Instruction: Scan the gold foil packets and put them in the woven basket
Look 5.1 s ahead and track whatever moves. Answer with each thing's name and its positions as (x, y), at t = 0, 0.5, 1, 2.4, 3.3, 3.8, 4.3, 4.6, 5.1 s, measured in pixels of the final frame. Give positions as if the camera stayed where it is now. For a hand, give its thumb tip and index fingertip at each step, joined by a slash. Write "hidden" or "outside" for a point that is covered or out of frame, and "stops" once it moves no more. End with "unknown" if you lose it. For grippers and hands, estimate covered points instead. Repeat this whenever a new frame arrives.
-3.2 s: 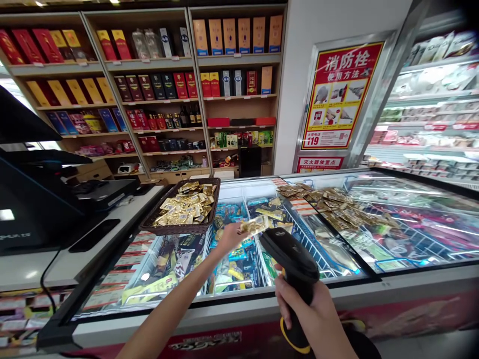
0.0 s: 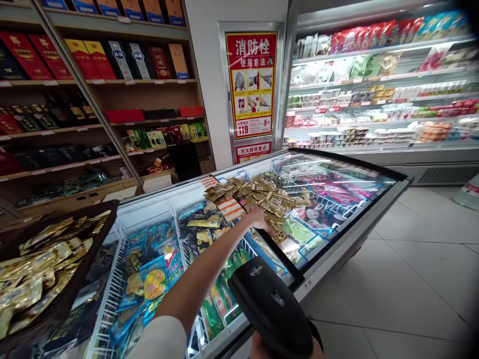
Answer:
black and yellow barcode scanner: hidden hidden hidden hidden (118, 222) (114, 218) (149, 194) (144, 210) (133, 219)
gold foil packet: hidden (248, 222) (105, 308) outside hidden hidden hidden hidden hidden
gold foil packet: hidden hidden hidden hidden hidden (214, 196) (154, 224) (96, 210) (80, 205)
left hand: (272, 234)/(262, 209) (246, 221)/(243, 226) (82, 319)/(88, 306) outside/(14, 343) unknown

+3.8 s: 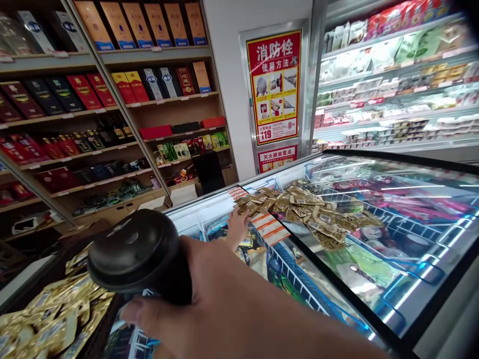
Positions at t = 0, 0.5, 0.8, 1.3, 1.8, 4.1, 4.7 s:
black and yellow barcode scanner: (146, 261) (191, 225) (184, 247) (170, 260) (176, 262) (228, 194) (194, 250)
gold foil packet: (246, 206) (186, 243) (128, 232) (112, 228) (117, 245) hidden hidden
gold foil packet: hidden hidden hidden hidden hidden (212, 250) (97, 239)
left hand: (249, 216)/(250, 211) (183, 236)/(181, 238) (106, 243)/(98, 236) (102, 245)/(93, 242) (111, 255)/(105, 254) (210, 251)/(205, 251) (80, 244)/(94, 242)
right hand: (126, 322)/(134, 277) (159, 260)/(180, 265) (147, 264)/(171, 262) (130, 282)/(164, 271) (138, 280)/(167, 269) (191, 213)/(203, 217) (149, 280)/(179, 276)

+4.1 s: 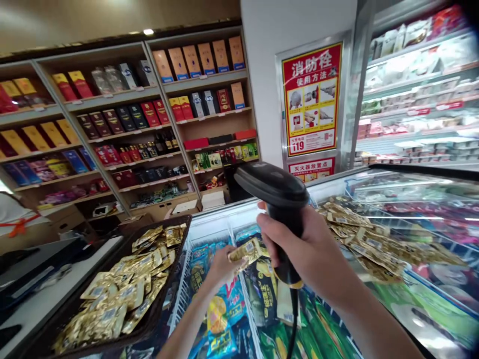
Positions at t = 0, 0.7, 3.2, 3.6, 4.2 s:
black and yellow barcode scanner: (280, 202) (251, 244) (274, 213) (280, 219) (239, 257)
gold foil packet: (245, 253) (170, 225) hidden hidden hidden
gold foil packet: hidden hidden hidden (220, 242) (169, 222)
left hand: (244, 253)/(238, 253) (163, 226)/(165, 228) unknown
right hand: (252, 214)/(256, 219) (222, 258)/(233, 264) (254, 247)/(268, 262) (252, 231)/(261, 246) (212, 266)/(225, 273)

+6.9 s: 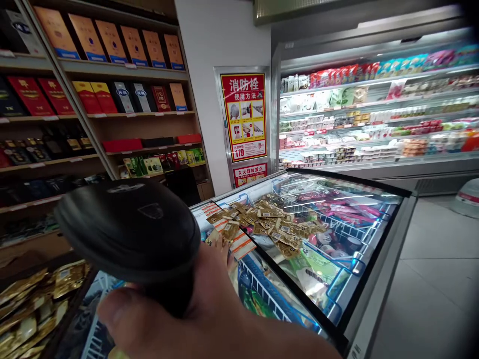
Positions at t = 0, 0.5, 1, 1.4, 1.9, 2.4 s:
black and yellow barcode scanner: (138, 244) (182, 226) (155, 249) (144, 272) (128, 294) (122, 300)
gold foil packet: hidden hidden (189, 274) (33, 251) (23, 268) (37, 268)
right hand: (74, 313)/(133, 282) (144, 243)/(156, 257) (121, 269)/(136, 261) (93, 302)/(127, 285) (67, 339)/(114, 320) (64, 341)/(109, 318)

